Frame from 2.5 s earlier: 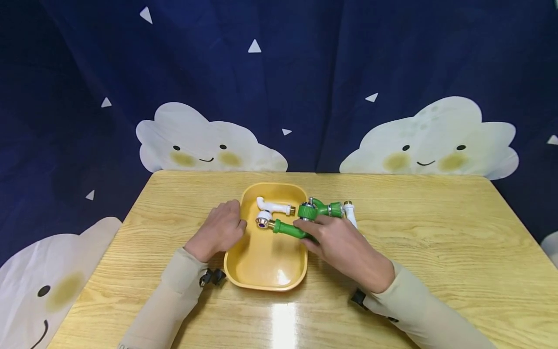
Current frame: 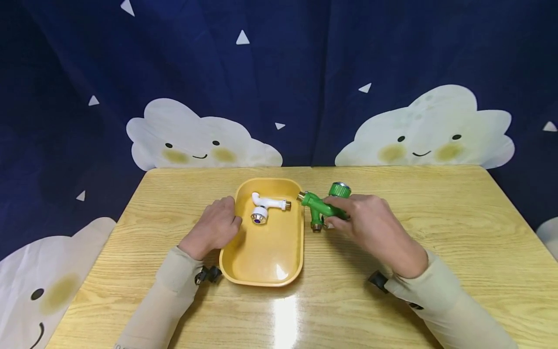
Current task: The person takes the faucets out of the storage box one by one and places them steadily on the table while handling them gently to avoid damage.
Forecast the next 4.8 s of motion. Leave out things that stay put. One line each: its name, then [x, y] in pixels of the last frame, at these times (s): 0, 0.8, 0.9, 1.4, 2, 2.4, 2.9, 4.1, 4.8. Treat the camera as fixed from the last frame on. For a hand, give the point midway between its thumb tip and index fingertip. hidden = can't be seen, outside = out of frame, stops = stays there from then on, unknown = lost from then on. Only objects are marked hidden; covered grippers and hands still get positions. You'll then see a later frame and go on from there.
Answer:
green faucet: [328, 206] [343, 194] [346, 193] [349, 191] [350, 191] [356, 193] [359, 194] [360, 199] [358, 202]
right hand: [327, 210] [342, 200] [344, 199] [346, 196] [349, 196] [353, 196] [358, 197] [363, 200] [361, 203]

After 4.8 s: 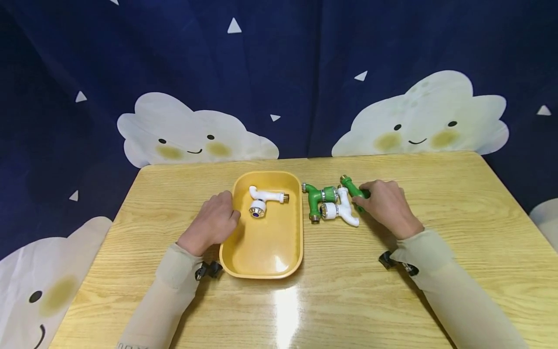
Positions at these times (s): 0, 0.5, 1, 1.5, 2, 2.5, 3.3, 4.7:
right hand: [359, 194] [357, 197] [357, 199] [359, 202] [359, 195] [358, 194] [345, 195] [307, 201]

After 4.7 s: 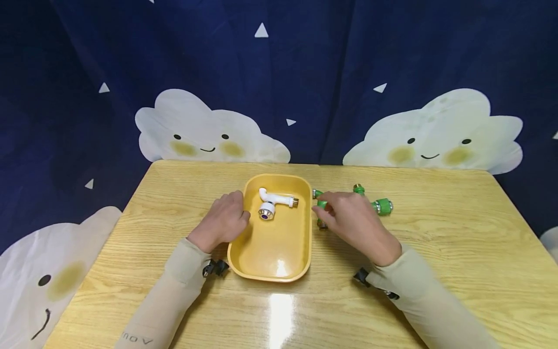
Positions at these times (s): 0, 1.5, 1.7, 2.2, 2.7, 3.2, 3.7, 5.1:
right hand: [318, 206] [288, 209] [287, 208] [286, 206] [283, 201] [282, 199] [284, 201] [287, 206]

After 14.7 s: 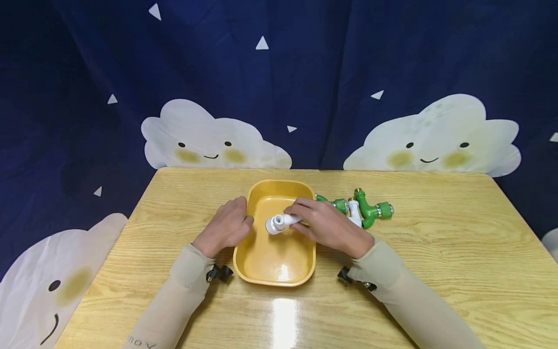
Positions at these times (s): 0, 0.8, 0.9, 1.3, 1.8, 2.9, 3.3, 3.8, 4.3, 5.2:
white faucet: [282, 222] [293, 220] [296, 219] [302, 219] [307, 219] [320, 214] [327, 209] [340, 199] [355, 193] [368, 187]
right hand: [291, 221] [304, 219] [306, 219] [313, 220] [317, 223] [328, 219] [333, 212] [343, 205] [355, 198] [370, 191]

